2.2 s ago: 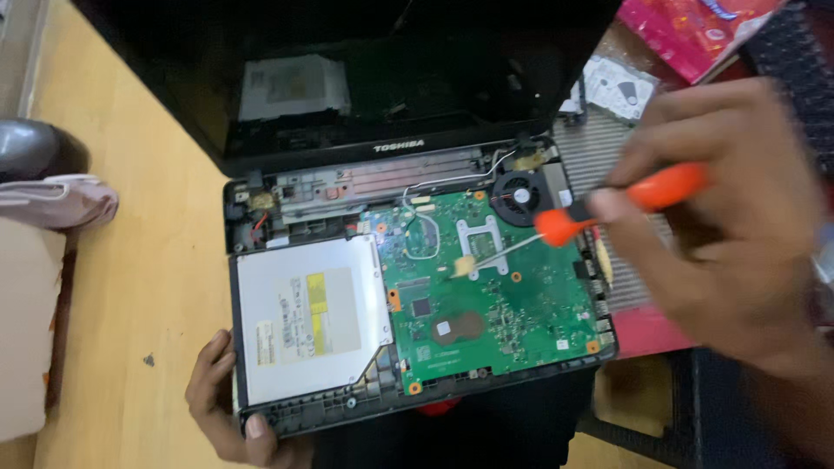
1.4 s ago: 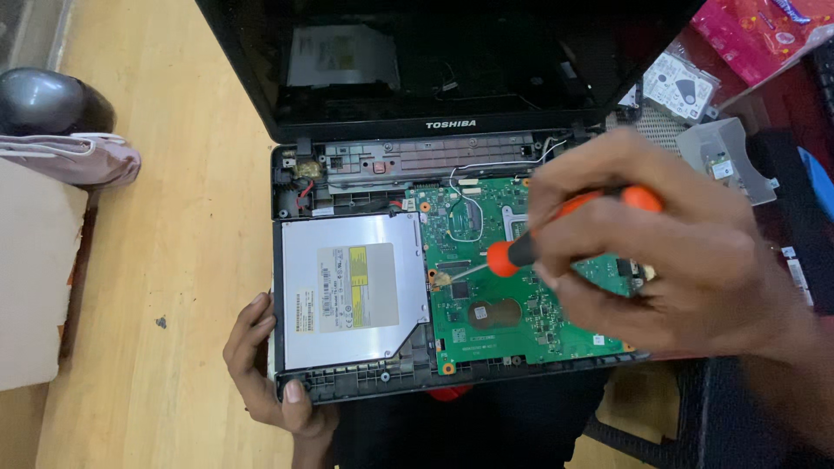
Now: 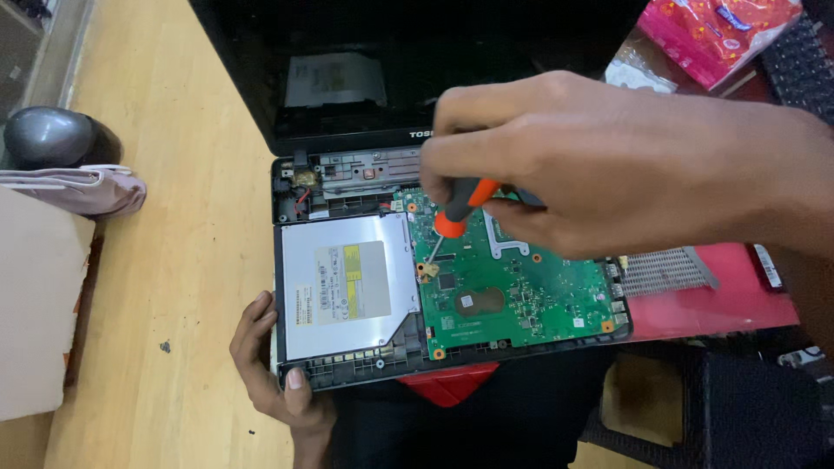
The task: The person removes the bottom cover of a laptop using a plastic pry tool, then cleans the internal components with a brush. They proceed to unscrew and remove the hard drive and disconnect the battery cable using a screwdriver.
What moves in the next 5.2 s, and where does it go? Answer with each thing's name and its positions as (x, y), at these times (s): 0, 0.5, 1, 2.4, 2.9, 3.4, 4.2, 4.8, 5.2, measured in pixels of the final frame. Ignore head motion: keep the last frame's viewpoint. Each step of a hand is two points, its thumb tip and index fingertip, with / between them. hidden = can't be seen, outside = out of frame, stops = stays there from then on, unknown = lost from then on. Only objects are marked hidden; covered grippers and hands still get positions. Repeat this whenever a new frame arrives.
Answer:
orange and black screwdriver: (455, 215) (459, 217) (471, 215) (480, 228) (616, 203) (635, 246) (657, 298) (540, 359) (642, 268)
left hand: (293, 376)/(271, 322) (300, 374)/(275, 320) (298, 376)/(275, 320) (295, 376)/(274, 321) (294, 370)/(273, 318) (310, 342)/(296, 318) (449, 352)/(453, 352) (431, 357)/(426, 355) (378, 327)/(267, 266)
right hand: (495, 218)/(440, 202) (489, 237)/(422, 190) (487, 254)/(430, 179) (490, 236)/(463, 194) (606, 206)/(609, 173) unknown

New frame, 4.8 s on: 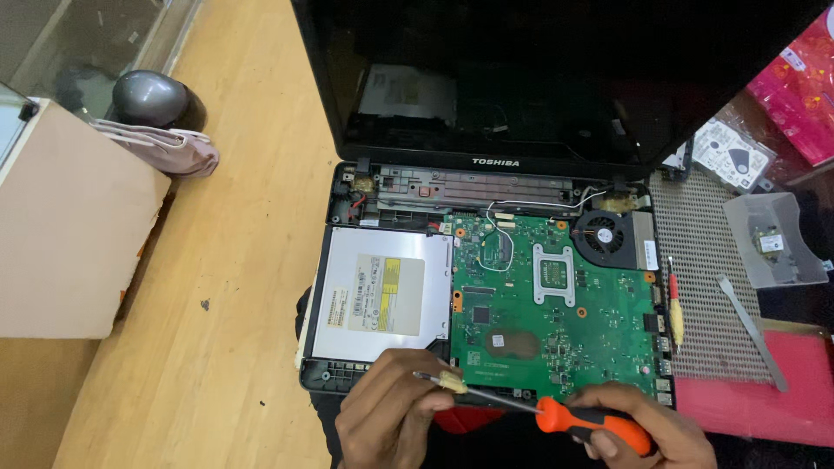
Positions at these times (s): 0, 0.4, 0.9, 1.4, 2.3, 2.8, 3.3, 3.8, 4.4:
orange and black screwdriver: (563, 417) (700, 351) (664, 338) (647, 337) (579, 366) outside outside (774, 81) (727, 105)
silver optical drive: (383, 294) (383, 294) (386, 292) (327, 288) (364, 341) (617, 338) outside hidden hidden
left hand: (452, 399)/(447, 393) (404, 350)/(313, 266) (363, 299)/(345, 238) (297, 292)/(297, 259) (317, 342)/(313, 300) (348, 329)/(333, 302) (379, 320)/(374, 306) (361, 320)/(375, 310) (364, 322)/(376, 310)
right hand: (598, 445)/(579, 405) (676, 381)/(697, 354) (653, 373)/(671, 353) (640, 368)/(661, 346) (518, 414)/(528, 369) (712, 385)/(763, 403) outside (709, 102)/(746, 91) (708, 140)/(723, 130)

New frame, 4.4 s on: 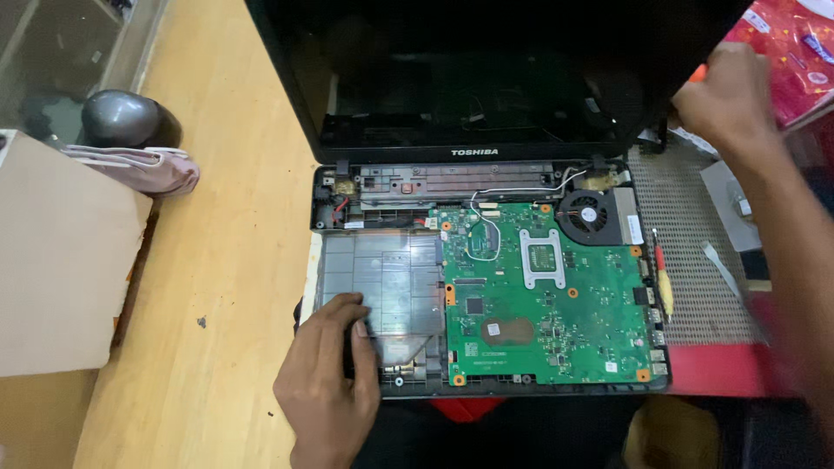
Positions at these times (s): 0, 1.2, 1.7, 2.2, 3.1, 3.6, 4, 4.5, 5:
orange and black screwdriver: (698, 74) hidden (741, 323) (710, 320) (699, 319) stops
thin white antenna wire: (473, 201) (473, 201) (473, 201) (483, 218) (486, 220) (490, 224) (483, 219) (484, 197) (460, 176)
red and black cable with white plug: (354, 224) (350, 219) (298, 208) (328, 203) stops
left hand: (356, 330)/(367, 316) (403, 229)/(415, 225) (270, 170)/(243, 168) (461, 220)/(499, 217) (478, 223)/(512, 229) (487, 226)/(496, 225) (486, 234)/(499, 228) (476, 199)/(488, 200) (449, 162)/(435, 167)

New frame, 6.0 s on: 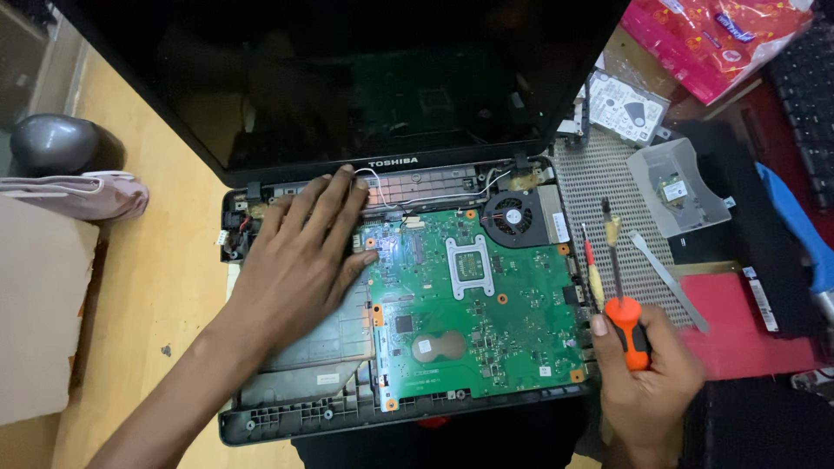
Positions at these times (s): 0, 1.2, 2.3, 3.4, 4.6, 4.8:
orange and black screwdriver: (623, 314) (618, 315) (628, 318) (637, 313) (545, 208) (434, 167)
thin white antenna wire: (378, 184) (392, 200) (402, 171) (395, 165) (383, 180) (382, 180)
left hand: (379, 261)/(362, 190) (350, 229)/(403, 219) (393, 187)/(380, 188) (358, 205)/(409, 203) (347, 208)/(385, 196) (330, 212)/(385, 202)
right hand: (599, 325)/(610, 322) (595, 327)/(604, 326) (604, 327)/(615, 327) (612, 316)/(626, 327) (596, 164)/(595, 158) (458, 136)/(484, 107)

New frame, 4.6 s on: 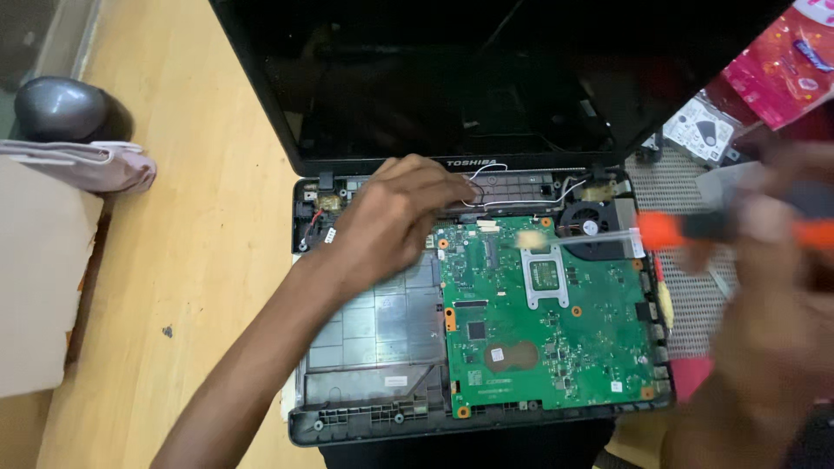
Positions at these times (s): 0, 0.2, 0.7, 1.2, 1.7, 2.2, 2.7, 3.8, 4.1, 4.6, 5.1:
orange and black screwdriver: (684, 229) (588, 180) (571, 173) (533, 163) (527, 145) (528, 152) (530, 149) (531, 153) (535, 154) (527, 153) (524, 156)
thin white antenna wire: (476, 182) (472, 183) (471, 182) (472, 183) (448, 210) (444, 217) (455, 216) (456, 193) stops
left hand: (432, 209)/(476, 199) (411, 211)/(475, 205) (414, 210)/(478, 207) (414, 207)/(470, 206) (423, 204)/(469, 200) (429, 201)/(466, 205) (452, 262)/(457, 212) (434, 186)/(440, 189) (434, 186)/(440, 188) stops
right hand: (765, 190)/(752, 183) (620, 149)/(676, 124) (598, 139)/(653, 116) (532, 148)/(577, 106) (579, 159)/(518, 138) (538, 176)/(521, 114) (539, 178)/(521, 121) (552, 193)/(511, 127) (556, 161)/(531, 110) (598, 156)/(515, 132) (573, 172)/(501, 126)

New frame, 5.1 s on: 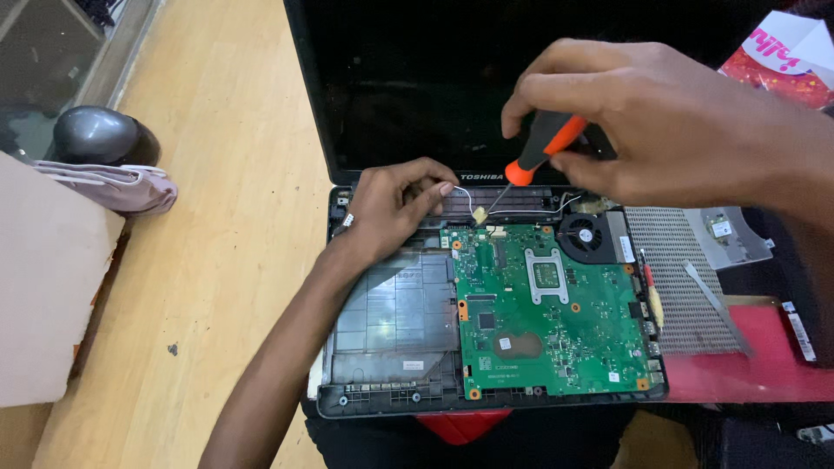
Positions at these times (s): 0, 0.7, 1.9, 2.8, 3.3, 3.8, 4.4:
orange and black screwdriver: (529, 162) (530, 163) (532, 163) (536, 171) (525, 175) stops
thin white antenna wire: (469, 198) (470, 198) (448, 229) (460, 192) (463, 196) stops
left hand: (452, 193)/(458, 190) (451, 191)/(457, 190) (445, 260)/(467, 210) (426, 180)/(429, 214) (430, 182)/(438, 212) (434, 187)/(445, 208) (433, 187)/(446, 206)
right hand: (568, 174)/(511, 138) (556, 182)/(516, 149) (559, 176)/(518, 140) (532, 196)/(513, 130) (550, 182)/(520, 160) (529, 183)/(518, 177) (522, 198)/(517, 140)

